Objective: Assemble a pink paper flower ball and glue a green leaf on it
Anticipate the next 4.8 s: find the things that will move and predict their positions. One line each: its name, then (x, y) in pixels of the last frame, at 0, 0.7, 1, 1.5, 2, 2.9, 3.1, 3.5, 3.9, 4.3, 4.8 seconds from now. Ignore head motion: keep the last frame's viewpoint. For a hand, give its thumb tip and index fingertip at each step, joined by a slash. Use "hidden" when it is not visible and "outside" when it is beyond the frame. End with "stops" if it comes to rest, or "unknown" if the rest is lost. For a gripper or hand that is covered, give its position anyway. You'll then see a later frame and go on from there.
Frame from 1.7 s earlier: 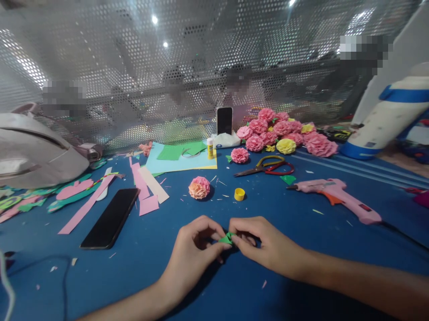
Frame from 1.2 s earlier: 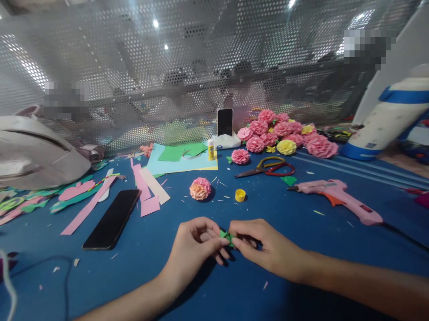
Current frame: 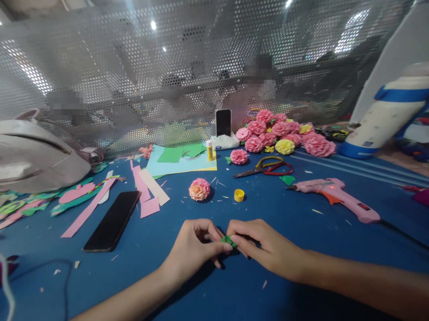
folded green paper leaf: (229, 242) (228, 234) (230, 235) (227, 234) (225, 232) (229, 243) (229, 242) (227, 237) (229, 233) (225, 231) (226, 233)
left hand: (241, 249)/(221, 247) (235, 235)/(223, 226) (236, 244)/(227, 229) (230, 235)/(224, 226) (228, 227)/(228, 225) (235, 241)/(222, 234) (233, 239)/(221, 233) (231, 238)/(218, 232) (231, 235)/(227, 233) (234, 240)/(223, 233) (234, 234)/(221, 232)
right hand: (229, 237)/(238, 251) (229, 228)/(235, 241) (229, 227)/(238, 240) (230, 231)/(233, 236) (228, 239)/(229, 232) (228, 236)/(236, 248) (227, 234)/(233, 246) (227, 251)/(229, 243) (227, 237)/(231, 236) (226, 234)/(228, 237) (227, 235)/(228, 237)

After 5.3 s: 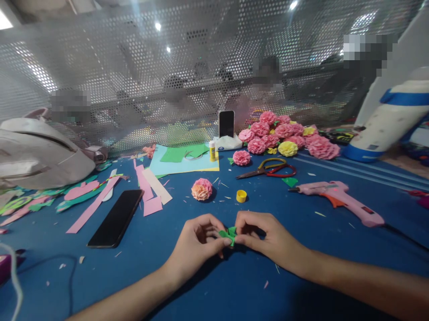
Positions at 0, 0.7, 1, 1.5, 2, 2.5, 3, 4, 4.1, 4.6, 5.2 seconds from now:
folded green paper leaf: (230, 235) (228, 234) (230, 239) (230, 242) (227, 239) (229, 235) (232, 245) (228, 238) (228, 239) (232, 240) (230, 249)
left hand: (239, 239)/(224, 235) (234, 238)/(223, 233) (238, 243)/(227, 245) (235, 243)/(221, 235) (232, 236)/(224, 239) (232, 236)/(225, 237) (237, 248)/(230, 250) (238, 241)/(226, 240) (240, 243)/(228, 241) (237, 242)/(232, 247) (243, 254)/(227, 251)
right hand: (230, 237)/(239, 241) (233, 237)/(234, 238) (232, 238)/(236, 243) (233, 250)/(234, 245) (228, 238)/(237, 246) (231, 233)/(233, 236) (233, 240)/(237, 245) (227, 236)/(233, 238) (227, 238)/(234, 239) (232, 237)/(235, 239) (237, 249)/(238, 255)

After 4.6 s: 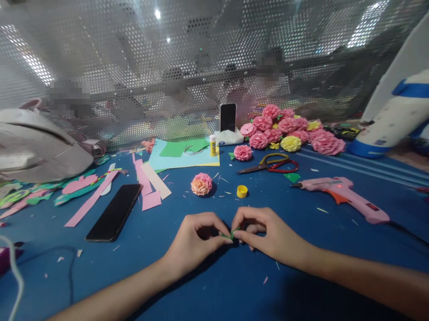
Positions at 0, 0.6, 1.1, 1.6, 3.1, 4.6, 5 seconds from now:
folded green paper leaf: (232, 236) (230, 245) (230, 241) (227, 227) (238, 240) (219, 205) (220, 202)
pink and peach paper flower ball: (202, 185) (202, 185) (202, 185) (202, 185) (202, 185) (218, 218) (218, 218)
left hand: (237, 238)/(232, 243) (243, 250)/(227, 246) (234, 243)/(230, 238) (231, 228)/(224, 230) (236, 239)/(230, 258) (221, 231)/(220, 203) (220, 235)/(218, 205)
right hand: (232, 232)/(236, 235) (238, 245)/(238, 251) (239, 245)/(237, 249) (228, 229)/(235, 231) (233, 235)/(245, 247) (224, 200)/(223, 203) (226, 202)/(223, 204)

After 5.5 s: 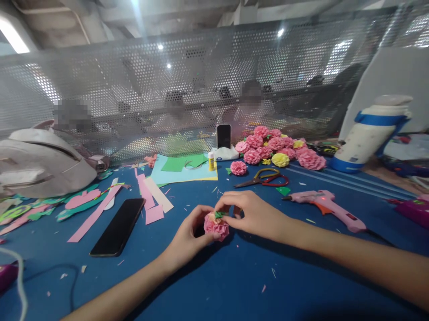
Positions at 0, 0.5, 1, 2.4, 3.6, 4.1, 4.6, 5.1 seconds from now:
folded green paper leaf: (218, 216) (216, 211) (218, 214) (213, 207) (218, 210) (216, 208) (210, 215) (213, 207)
left hand: (223, 234)/(218, 215) (224, 236)/(217, 216) (225, 238)/(219, 218) (215, 225)/(216, 211) (205, 217)/(218, 210) (210, 223)/(219, 214) (213, 235)/(210, 212) (219, 236)/(214, 214)
right hand: (220, 218)/(215, 216) (220, 209)/(213, 214) (226, 210)/(221, 215) (215, 202)/(215, 209) (216, 203)/(219, 210) (220, 198)/(216, 207) (212, 211)/(210, 211) (214, 204)/(215, 206)

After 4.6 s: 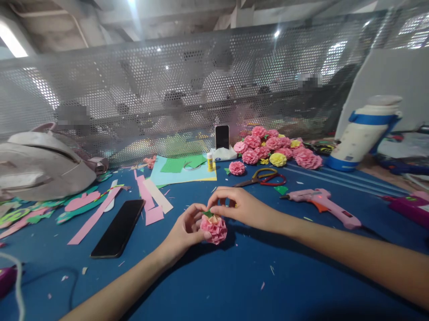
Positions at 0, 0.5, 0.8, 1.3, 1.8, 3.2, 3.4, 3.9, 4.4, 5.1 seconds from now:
folded green paper leaf: (208, 214) (212, 206) (208, 210) (204, 213) (205, 218) (243, 222) stops
pink and peach paper flower ball: (214, 228) (211, 226) (212, 227) (213, 227) (213, 227) (213, 226) (212, 228) (212, 228) (205, 220) (203, 215)
pink hot glue gun: (320, 199) (320, 199) (320, 199) (320, 199) (320, 199) (320, 199) (320, 201) (313, 193) (235, 188) (220, 184)
left hand: (212, 234)/(209, 212) (218, 235)/(213, 214) (210, 222)/(206, 206) (204, 215)/(200, 215) (207, 218)/(204, 218) (218, 237)/(214, 217) (217, 237)/(214, 217) (217, 238)/(213, 217) (214, 232)/(206, 209) (213, 227)/(202, 205)

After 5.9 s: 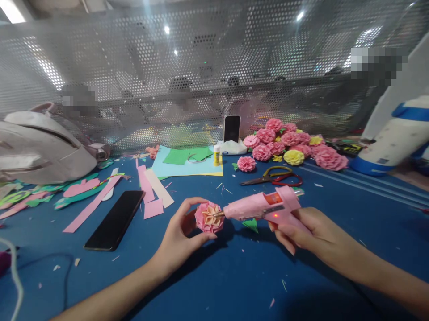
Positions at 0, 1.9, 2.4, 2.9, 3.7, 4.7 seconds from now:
folded green paper leaf: (251, 225) (251, 225) (251, 225) (251, 225) (256, 230) (215, 209)
pink and peach paper flower ball: (209, 218) (198, 206) (197, 206) (199, 207) (201, 211) (207, 217)
pink hot glue gun: (276, 206) (327, 190) (335, 208) (342, 221) (341, 218) (341, 218)
left hand: (219, 236)/(208, 206) (205, 216)/(195, 195) (204, 215)/(193, 195) (207, 217)/(196, 196) (207, 220)/(199, 199) (217, 233)/(206, 204)
right hand: (275, 224)/(291, 251) (317, 211)/(324, 213) unknown

